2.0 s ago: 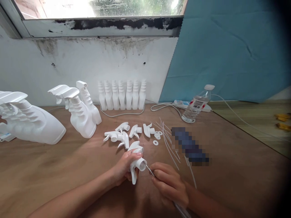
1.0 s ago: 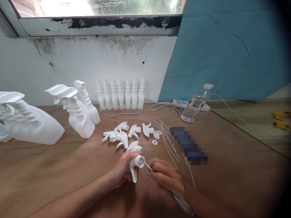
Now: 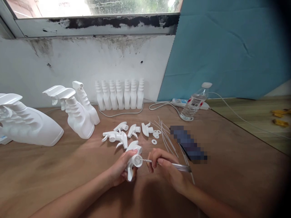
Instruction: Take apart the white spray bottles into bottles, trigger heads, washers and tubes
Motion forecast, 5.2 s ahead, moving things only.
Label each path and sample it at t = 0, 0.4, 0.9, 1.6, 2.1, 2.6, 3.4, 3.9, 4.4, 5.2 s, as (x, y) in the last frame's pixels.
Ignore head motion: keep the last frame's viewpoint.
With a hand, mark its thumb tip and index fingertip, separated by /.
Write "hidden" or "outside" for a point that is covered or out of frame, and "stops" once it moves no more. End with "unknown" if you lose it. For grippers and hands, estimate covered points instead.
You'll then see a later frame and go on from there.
clear-handled screwdriver: (169, 165) (168, 162) (168, 161) (188, 135) (210, 172) (216, 206) (165, 144) (166, 153) stops
white trigger head: (135, 164) (135, 164) (137, 165) (135, 164) (115, 161) stops
white trigger head: (66, 94) (66, 94) (66, 94) (66, 94) (66, 94) (66, 94) (66, 94) (76, 90) (168, 173) (161, 172)
white plastic bottle: (80, 121) (80, 121) (80, 121) (80, 121) (80, 121) (80, 121) (80, 121) (80, 126) (119, 146) (116, 145)
thin translucent tube: (190, 170) (190, 170) (190, 170) (190, 170) (198, 188) (190, 180) (164, 130) (180, 149) hidden hidden
small white washer: hidden hidden (144, 164) (159, 150) (167, 142) stops
right hand: (159, 159)/(156, 169) (146, 163)/(156, 163) (145, 163)/(157, 163) (166, 131)/(179, 136) (191, 162)/(194, 166) (203, 197)/(210, 202) (157, 138)/(160, 140) (157, 145)/(157, 146) (148, 166)/(150, 145) (150, 158)/(153, 156)

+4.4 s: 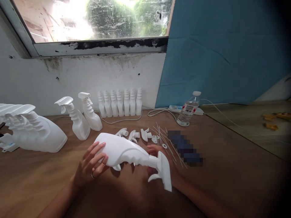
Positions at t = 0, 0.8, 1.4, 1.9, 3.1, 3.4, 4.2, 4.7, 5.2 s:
clear-handled screwdriver: (163, 156) (163, 156) (164, 168) (184, 162) (197, 136) (191, 137) (172, 165) (167, 159) (187, 139)
white trigger head: (162, 170) (156, 169) (158, 163) (176, 145) (189, 132) (184, 132) (148, 172) (145, 174) (139, 166)
white plastic bottle: (121, 150) (118, 149) (119, 158) (103, 146) (147, 102) (148, 103) (146, 106) stops
thin translucent tube: hidden hidden hidden (208, 143) (174, 100) (168, 103) (169, 140) (160, 134) (172, 123)
left hand: (107, 159)/(107, 162) (104, 157)/(108, 160) (106, 164)/(109, 155) (89, 149)/(92, 138) (147, 109)/(144, 109) (150, 111)/(146, 111) (153, 182)/(147, 161) (147, 185)/(146, 193) (140, 183)/(150, 181)
right hand: (147, 168)/(148, 149) (149, 160)/(151, 158) (148, 167)/(152, 162) (172, 145)/(179, 150) (186, 128)/(196, 128) (182, 130)/(186, 125) (161, 158)/(157, 161) (165, 150)/(168, 161) (174, 131)/(178, 141)

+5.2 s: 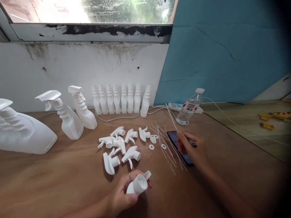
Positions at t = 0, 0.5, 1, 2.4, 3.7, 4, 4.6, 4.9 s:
clear-handled screwdriver: (190, 141) (193, 142) (161, 163) (162, 209) (168, 185) (167, 191) (164, 188) (166, 192)
white trigger head: (139, 184) (136, 181) (133, 178) (133, 183) (135, 186) (135, 188) (135, 191) (136, 193)
thin translucent tube: (174, 123) (173, 149) (173, 149) hidden hidden hidden hidden hidden
left hand: (138, 196)/(149, 189) (144, 198)/(145, 188) (144, 184)/(139, 182) (139, 188)/(141, 181) (138, 191)/(144, 185) (138, 193)/(145, 185) (136, 197)/(139, 191) (134, 198)/(140, 193)
right hand: (177, 132)/(180, 143) (182, 131)/(179, 137) (152, 167)/(149, 163) (147, 194)/(139, 194) (151, 184)/(152, 191) (149, 187)/(151, 196) (136, 196)/(143, 194) (140, 200)/(147, 195)

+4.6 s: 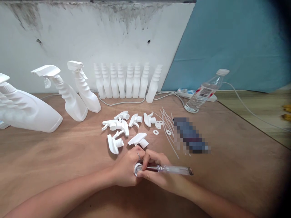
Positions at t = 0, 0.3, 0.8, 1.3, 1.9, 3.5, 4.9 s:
clear-handled screwdriver: (168, 170) (170, 173) (176, 164) (191, 135) (171, 135) (177, 135) (195, 132)
white trigger head: (138, 169) (139, 171) (140, 169) (135, 145) (129, 136) (131, 142) (131, 142)
white plastic bottle: (89, 96) (89, 96) (89, 96) (89, 96) (89, 96) (92, 99) (131, 114)
white trigger head: (75, 66) (75, 66) (75, 66) (75, 66) (75, 66) (81, 68) (174, 104)
small white washer: hidden hidden (143, 172) (152, 129) stops
left hand: (139, 174)/(142, 170) (137, 175)/(143, 171) (142, 172)/(147, 167) (143, 153)/(139, 134) (136, 140)/(134, 127) (93, 91)/(81, 82) (128, 126)/(145, 93)
right hand: (140, 174)/(146, 173) (143, 177)/(150, 174) (146, 175)/(156, 168) (169, 122)/(169, 126) (169, 132)/(173, 132) (171, 123)/(180, 131) (163, 122)/(165, 103)

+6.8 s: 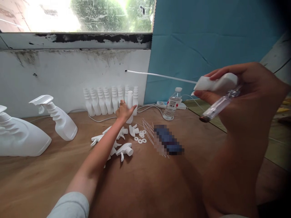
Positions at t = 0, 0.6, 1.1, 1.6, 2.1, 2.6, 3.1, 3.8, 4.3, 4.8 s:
clear-handled screwdriver: (223, 103) (135, 126) (152, 124) (171, 113) (214, 114) (156, 134) (156, 146) (147, 157) (145, 166) (145, 163)
white trigger head: (214, 84) (130, 118) (125, 125) (123, 127) (133, 151) (133, 176) (129, 170) (122, 161) (122, 163) (121, 167)
thin translucent tube: (161, 76) (95, 91) (136, 83) (151, 81) (178, 75) (154, 133) hidden hidden hidden hidden
left hand: (135, 105)/(125, 103) (127, 111)/(131, 110) (131, 123)/(133, 133) (136, 129)/(134, 142) (143, 152)/(147, 146) (133, 183)/(139, 169) (130, 176)/(133, 165) (124, 165)/(121, 151) (124, 168)/(123, 152) (126, 171)/(125, 154)
right hand: (194, 92)/(208, 80) (121, 122)/(132, 115) (130, 108)/(128, 114) (152, 93)/(148, 115) (169, 92)/(168, 105) (151, 129)/(156, 134) (140, 140)/(138, 142) (136, 156)/(135, 156) (133, 165)/(133, 167) (132, 158)/(138, 165)

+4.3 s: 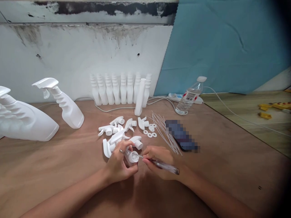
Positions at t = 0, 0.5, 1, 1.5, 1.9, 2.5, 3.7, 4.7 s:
clear-handled screwdriver: (160, 164) (161, 161) (156, 156) (156, 162) (161, 163) (166, 141) (167, 142) (167, 144)
white trigger head: (132, 157) (132, 161) (132, 169) (133, 170) (133, 169) (114, 129) (108, 129) hidden
white spray bottle with trigger: (69, 108) (69, 108) (69, 108) (69, 108) (69, 108) (69, 108) (69, 108) (116, 118)
small white washer: hidden hidden hidden hidden (136, 171) (149, 132) (143, 136) hidden
left hand: (134, 162)/(134, 145) (137, 166)/(136, 148) (139, 174)/(141, 155) (139, 176)/(140, 157) (139, 175)/(141, 153) (120, 129)/(119, 117) unknown
right hand: (146, 161)/(146, 163) (146, 154)/(152, 162) (142, 157)/(147, 161) (137, 175)/(141, 171) (139, 174)/(147, 169) (151, 130)/(149, 134) (154, 132)/(148, 134) (156, 139)/(144, 139)

